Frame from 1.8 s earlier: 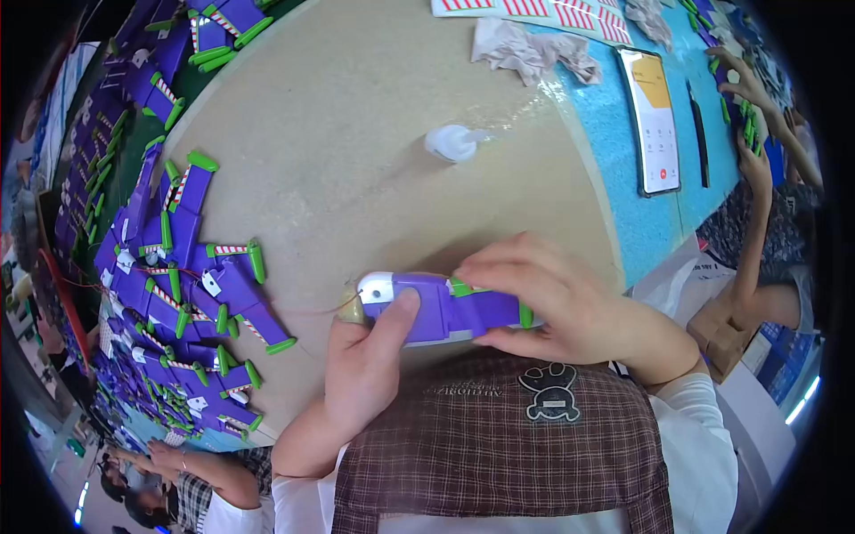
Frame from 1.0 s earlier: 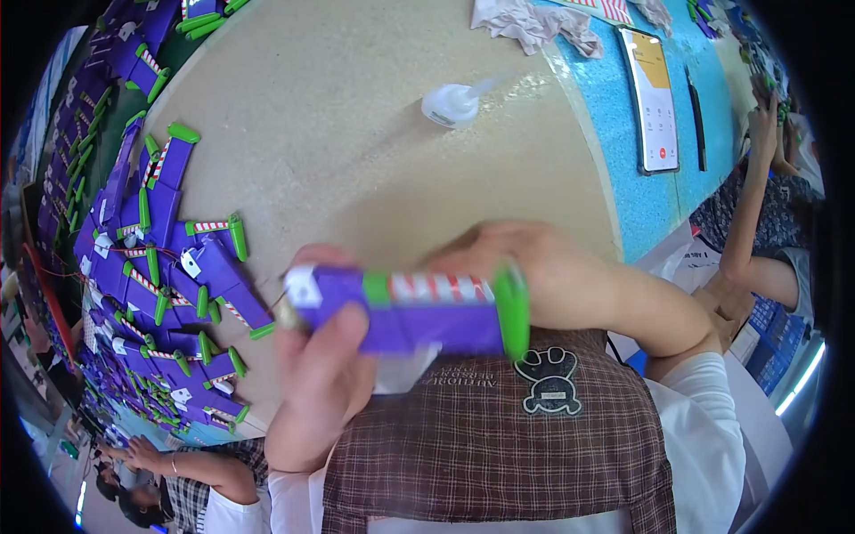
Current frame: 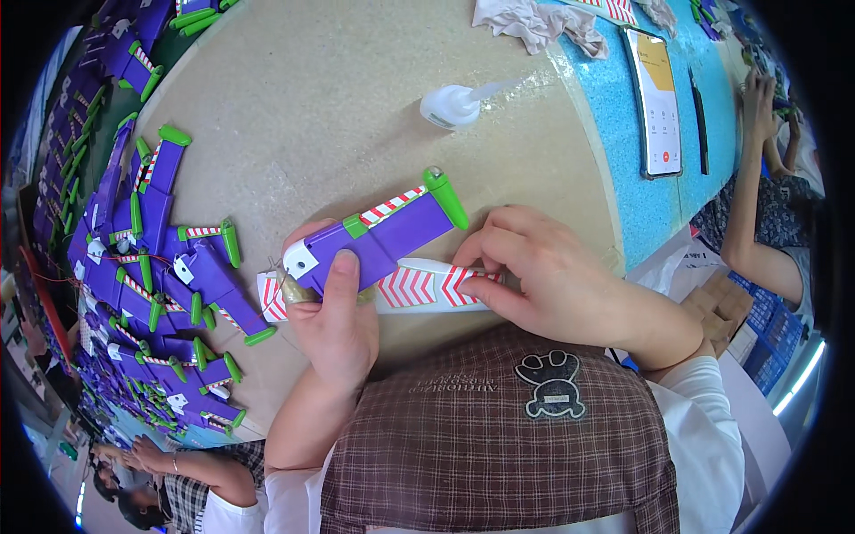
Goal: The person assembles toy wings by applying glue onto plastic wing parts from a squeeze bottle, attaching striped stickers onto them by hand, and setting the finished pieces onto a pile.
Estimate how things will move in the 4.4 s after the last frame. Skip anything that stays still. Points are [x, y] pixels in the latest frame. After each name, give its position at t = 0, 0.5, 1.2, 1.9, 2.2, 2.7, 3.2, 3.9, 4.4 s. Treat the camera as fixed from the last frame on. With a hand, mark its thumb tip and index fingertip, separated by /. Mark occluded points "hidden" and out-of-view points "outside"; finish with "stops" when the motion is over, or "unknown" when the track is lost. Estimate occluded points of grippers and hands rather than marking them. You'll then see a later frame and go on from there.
purple toy wing: [374, 240] [378, 240] [458, 359] [429, 341] [348, 294] [326, 295] hidden hidden hidden
purple toy wing: hidden hidden hidden hidden hidden hidden hidden [365, 304] [399, 262]
white sticker backing strip: [394, 291] [399, 289] [358, 300] [358, 300] [358, 300] [358, 300] [383, 303] [441, 308] [441, 308]
red and white chevron sticker: [464, 286] [466, 283] [453, 315] [411, 281] [400, 280] [285, 306] hidden hidden hidden
left hand: [341, 255]/[320, 223] [345, 256]/[321, 222] [466, 365]/[449, 292] [360, 304]/[373, 263] [320, 291]/[319, 234] [309, 287]/[336, 260] outside [332, 328]/[342, 289] [342, 273]/[339, 251]
right hand: [479, 289]/[473, 267] [482, 283]/[472, 269] [474, 298]/[484, 285] [519, 333]/[491, 252] [430, 341]/[445, 298] [381, 292]/[366, 235] [377, 274]/[371, 252] [387, 312]/[380, 264] [472, 143]/[472, 82]

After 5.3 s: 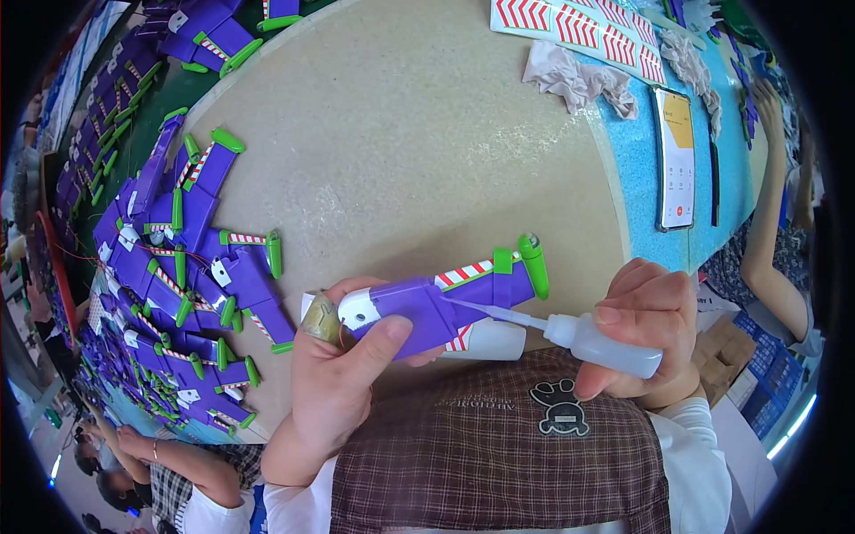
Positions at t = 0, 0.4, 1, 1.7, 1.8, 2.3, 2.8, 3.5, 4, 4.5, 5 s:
purple toy wing: [438, 302] [439, 284] [430, 279] [434, 323] [386, 292] [391, 282] [483, 378] [452, 363] [401, 305] hidden hidden
white glue squeeze bottle: [608, 344] [616, 343] [498, 154] stops
white sticker backing strip: [474, 342] [474, 342] [474, 342] [474, 342] [474, 342] [421, 335] [395, 326] [395, 326] [395, 326] [428, 336] [455, 336]
red and white chevron sticker: [458, 339] [458, 339] [458, 339] [458, 339] [458, 339] [445, 351] [494, 339] [457, 307] hidden hidden hidden
left hand: [401, 322]/[394, 290] [406, 333]/[408, 323] [392, 275]/[386, 262] [418, 322]/[391, 285] [362, 299]/[338, 271] [364, 292]/[341, 265] [493, 389]/[482, 332] [429, 342]/[421, 288] [417, 337]/[414, 277] outside [409, 328]/[383, 298]
right hand: [560, 395]/[596, 320] [569, 406]/[605, 326] [531, 203]/[551, 144] [480, 357]/[476, 277] [481, 328]/[494, 264] [474, 348]/[473, 346] [520, 327]/[520, 314] [518, 390]/[528, 370] [481, 271]/[462, 264] [442, 307]/[435, 302] [453, 328]/[458, 270]

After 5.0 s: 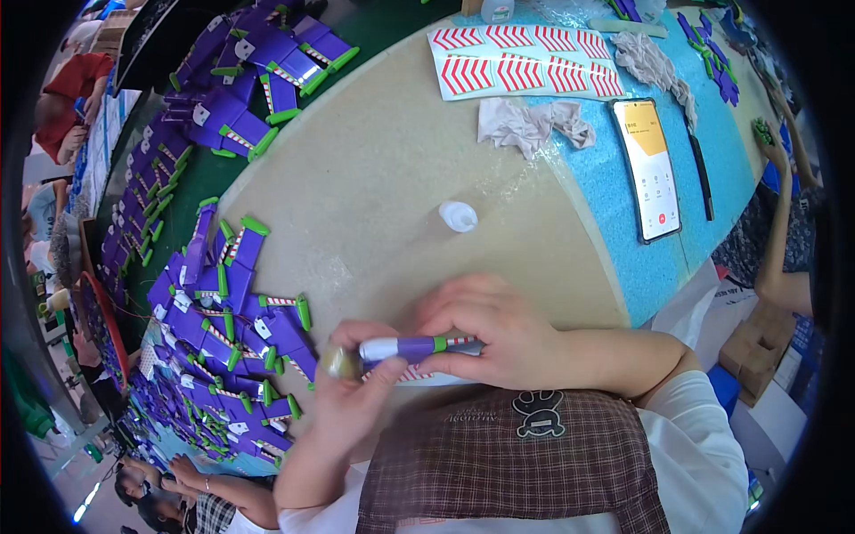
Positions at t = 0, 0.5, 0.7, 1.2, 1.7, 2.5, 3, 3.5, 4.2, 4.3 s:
purple toy wing: [417, 348] [406, 314] [412, 320] [426, 328] [428, 321] [448, 345] [390, 341] [401, 339] [463, 390] [463, 391]
white glue squeeze bottle: [458, 216] [495, 230] [537, 323] [537, 354] [539, 351] [449, 202] stops
red and white chevron sticker: [415, 372] [415, 372] [415, 372] [415, 372] [415, 372] [415, 372] [430, 374] [435, 422] [462, 358] [463, 359]
left hand: [405, 361]/[382, 339] [375, 330]/[368, 310] [385, 336]/[378, 314] [396, 350]/[392, 323] [411, 362]/[412, 361] [417, 340]/[427, 325] [365, 352]/[346, 335] [387, 347]/[370, 327] [475, 393]/[462, 353] [476, 393]/[462, 353]
right hand: [437, 359]/[431, 314] [489, 250]/[484, 208] [520, 379]/[542, 303] [526, 406]/[535, 340] [539, 411]/[545, 339] [474, 373]/[455, 323] [455, 376]/[453, 347] [466, 409]/[468, 411] [482, 346]/[483, 342] [482, 347]/[483, 343]

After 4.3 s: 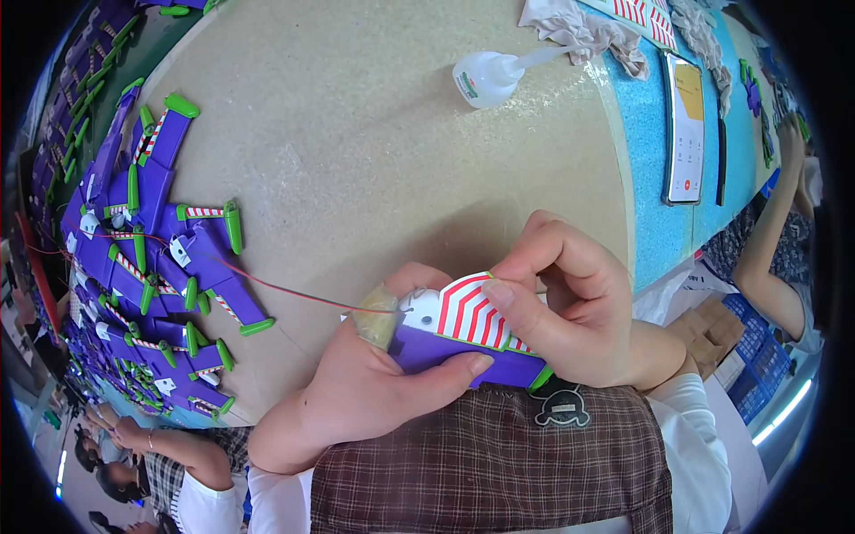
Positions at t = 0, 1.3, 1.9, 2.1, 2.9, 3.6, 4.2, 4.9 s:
purple toy wing: [465, 355] [456, 355] [368, 294] [353, 319] hidden hidden hidden hidden
purple toy wing: hidden hidden hidden hidden hidden [376, 294] [404, 270] [410, 265]
white glue squeeze bottle: [486, 77] [486, 77] [486, 77] [486, 77] [486, 77] [486, 77] [627, 306] [619, 340]
red and white chevron sticker: [477, 312] [466, 319] [426, 287] [382, 337] hidden hidden hidden hidden
left hand: [482, 358]/[466, 300] [477, 356]/[453, 293] [355, 291]/[354, 238] [391, 345]/[334, 239] unknown
right hand: [502, 295]/[506, 291] [510, 345]/[499, 273] [450, 349]/[470, 308] [416, 301]/[414, 287] [417, 296]/[410, 280] [482, 268]/[497, 223] [570, 356]/[609, 251] [561, 392]/[605, 314]

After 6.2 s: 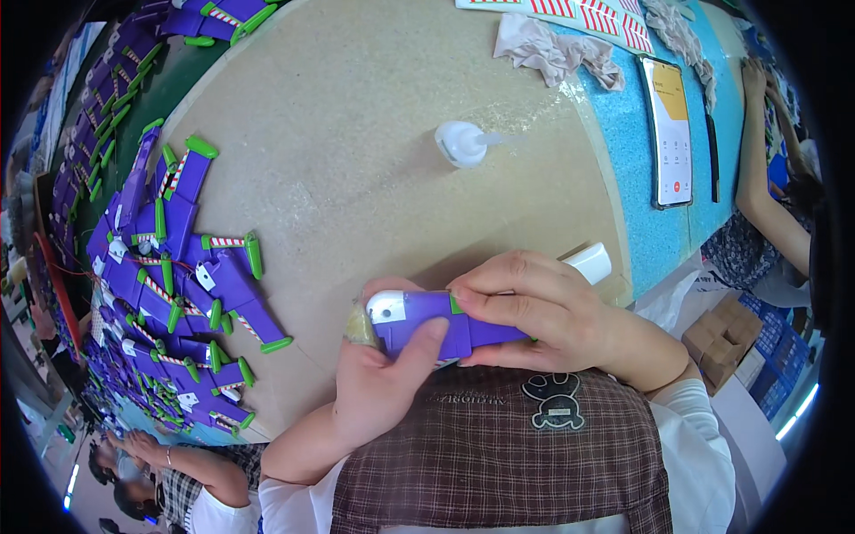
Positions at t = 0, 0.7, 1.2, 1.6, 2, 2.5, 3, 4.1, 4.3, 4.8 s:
purple toy wing: [448, 324] [343, 299] [378, 287] [396, 305] [455, 379] [447, 371] [372, 308] hidden hidden hidden
white sticker backing strip: [581, 267] [449, 334] [426, 316] [448, 332] [448, 332] [448, 332] [448, 332] [418, 319] [425, 307] [428, 317]
red and white chevron sticker: hidden [429, 338] [437, 355] [447, 375] [450, 336] [443, 331] [436, 314] hidden hidden hidden
left hand: [433, 321]/[420, 291] [314, 307]/[289, 270] [336, 292]/[330, 253] [385, 308]/[364, 272] [462, 393]/[452, 329] [458, 375]/[447, 316] [382, 322]/[356, 266] outside outside outside
right hand: [477, 359]/[464, 302] [457, 349]/[449, 330] [435, 312]/[436, 274] [492, 376]/[486, 374] [481, 320]/[489, 306] [476, 321]/[469, 280] [451, 367]/[466, 341] [448, 318]/[427, 303] [461, 304]/[435, 294] [438, 325]/[430, 303]

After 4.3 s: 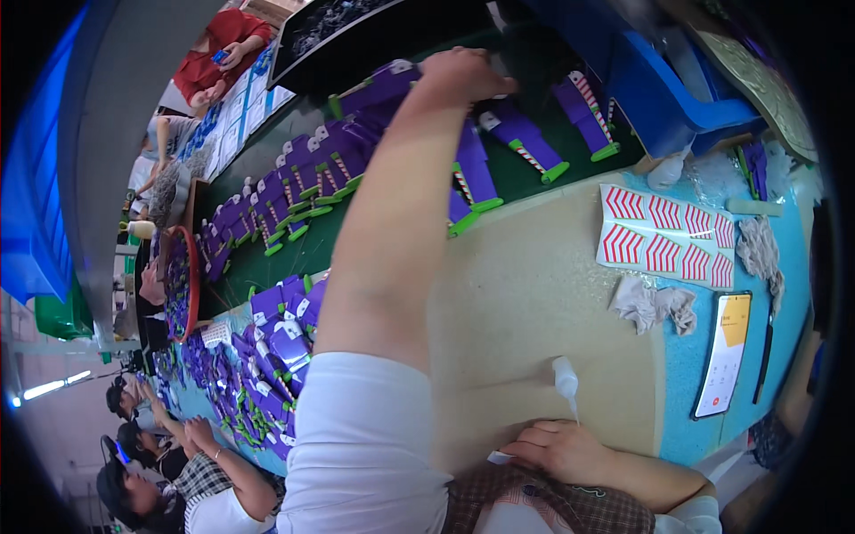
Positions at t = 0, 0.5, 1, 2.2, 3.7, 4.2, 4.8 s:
purple toy wing: [524, 138] [483, 173] [471, 157] [499, 447] [507, 447] [496, 439] [514, 459]
white glue squeeze bottle: [564, 376] [564, 376] [564, 376] [564, 376] [586, 513] [598, 381] [580, 349]
left hand: [507, 88]/[475, 68] [425, 150]/[432, 122] [416, 154]/[409, 137] [469, 449]/[474, 430] [482, 468]/[485, 460] [483, 451]/[476, 438] [499, 449]/[503, 438]
right hand: [524, 462]/[509, 452] [504, 472]/[504, 458] [728, 484]/[741, 477] [562, 393]/[576, 359] outside/[583, 502] [590, 394]/[604, 361] [523, 483]/[529, 445]

